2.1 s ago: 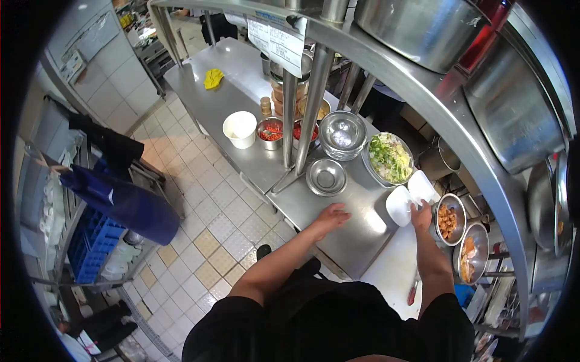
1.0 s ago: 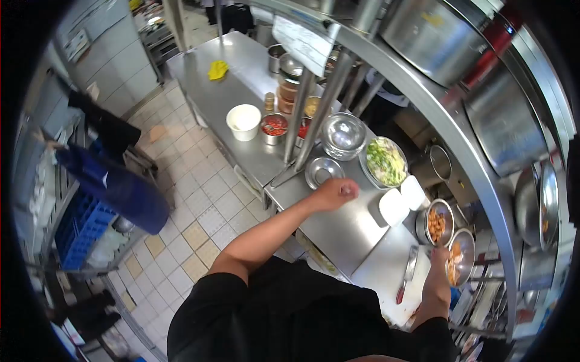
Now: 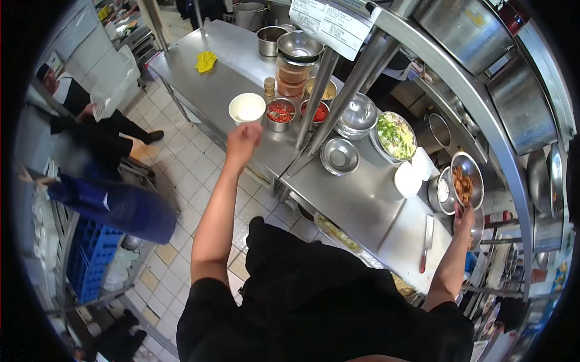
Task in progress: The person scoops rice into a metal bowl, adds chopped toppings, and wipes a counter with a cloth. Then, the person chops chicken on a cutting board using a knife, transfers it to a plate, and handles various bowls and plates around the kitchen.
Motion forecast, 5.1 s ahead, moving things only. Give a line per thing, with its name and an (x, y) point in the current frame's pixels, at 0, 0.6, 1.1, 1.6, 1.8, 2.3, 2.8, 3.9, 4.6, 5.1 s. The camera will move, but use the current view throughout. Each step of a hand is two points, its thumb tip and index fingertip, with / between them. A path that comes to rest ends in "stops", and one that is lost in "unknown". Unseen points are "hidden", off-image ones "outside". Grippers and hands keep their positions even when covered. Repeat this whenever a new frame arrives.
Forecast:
perforated steel colander: (466, 182) (406, 183) (392, 192) (419, 176) (425, 182) (459, 193) (449, 190) (449, 190) (449, 190) hidden
steel mixing bowl: (300, 45) (296, 45) (307, 180) (380, 199) (383, 201) (373, 198) (355, 196) (255, 166) (208, 95) (235, 91)
fried chicken pieces: (463, 186) (400, 185) (390, 196) (388, 195) (382, 196) (372, 196) (353, 194) (257, 165) (209, 94) (235, 89)
white round tub: (246, 110) (246, 110) (246, 110) (246, 110) (246, 110) (246, 110) (246, 110) (246, 110) (250, 74) (264, 66)
left hand: (260, 129)/(261, 128) (281, 45)/(278, 50) (287, 174)/(282, 174) (359, 193)/(355, 194) (364, 198)/(360, 197) (352, 196)/(349, 194) (333, 197)/(330, 195) (237, 170)/(233, 165) (196, 105)/(193, 103) (222, 94)/(219, 95)
right hand: (468, 200)/(465, 199) (408, 217)/(405, 213) (409, 223)/(409, 217) (424, 214)/(442, 190) (432, 216)/(450, 195) (461, 209)/(462, 208) (381, 182)/(383, 178) (298, 157)/(303, 151) (247, 85)/(249, 83) (252, 77)/(261, 74)

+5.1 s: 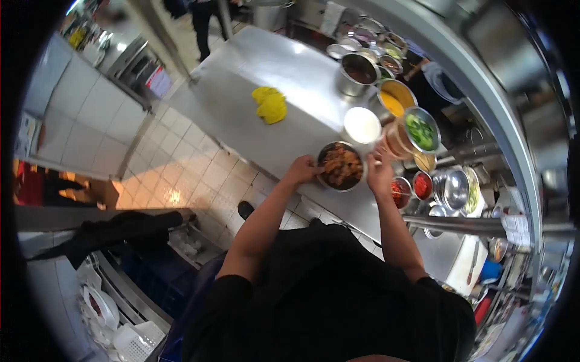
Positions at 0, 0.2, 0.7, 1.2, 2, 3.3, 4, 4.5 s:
steel mixing bowl: (341, 167) (355, 154) stops
fried chicken pieces: (342, 166) (345, 150) stops
white square plate: hidden hidden hidden hidden hidden (110, 119) (105, 72) (110, 57)
left hand: (324, 171)/(316, 170) (297, 174)/(296, 171) (192, 205)/(195, 205) (196, 216)/(198, 217) (225, 147)/(229, 148) (104, 132)/(107, 131) (98, 82)/(100, 84) (102, 66)/(105, 67)
right hand: (369, 157)/(375, 149) (331, 177)/(335, 175) (258, 154)/(259, 161) (274, 153)/(274, 157) (254, 162)/(260, 159) (98, 74)/(103, 64) (103, 46)/(111, 38) (118, 44)/(124, 45)

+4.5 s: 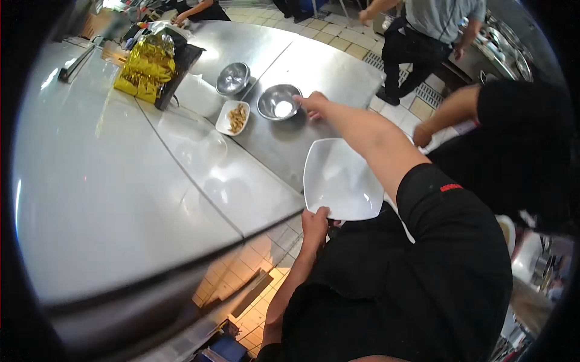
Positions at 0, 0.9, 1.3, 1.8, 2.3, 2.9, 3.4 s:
white square plate: (342, 180) (318, 96) (317, 82) (320, 73) hidden hidden hidden
small steel bowl: (279, 102) (256, 58) (284, 11) (465, 96) (473, 237) (437, 310) (451, 335)
small steel bowl: (233, 80) (253, 76) (277, 23) (453, 94) (461, 233) (417, 298) (438, 321)
left hand: (328, 208)/(333, 204) (322, 113)/(321, 113) (326, 96)/(328, 96) (322, 92)/(329, 110) (378, 78)/(368, 80) (483, 212)/(483, 210) (470, 320)/(470, 319)
right hand: (296, 99)/(310, 104) (262, 64)/(268, 66) (299, 26)/(299, 28) (458, 114)/(456, 115) (452, 241)/(450, 238) (412, 300)/(407, 299) (431, 326)/(430, 324)

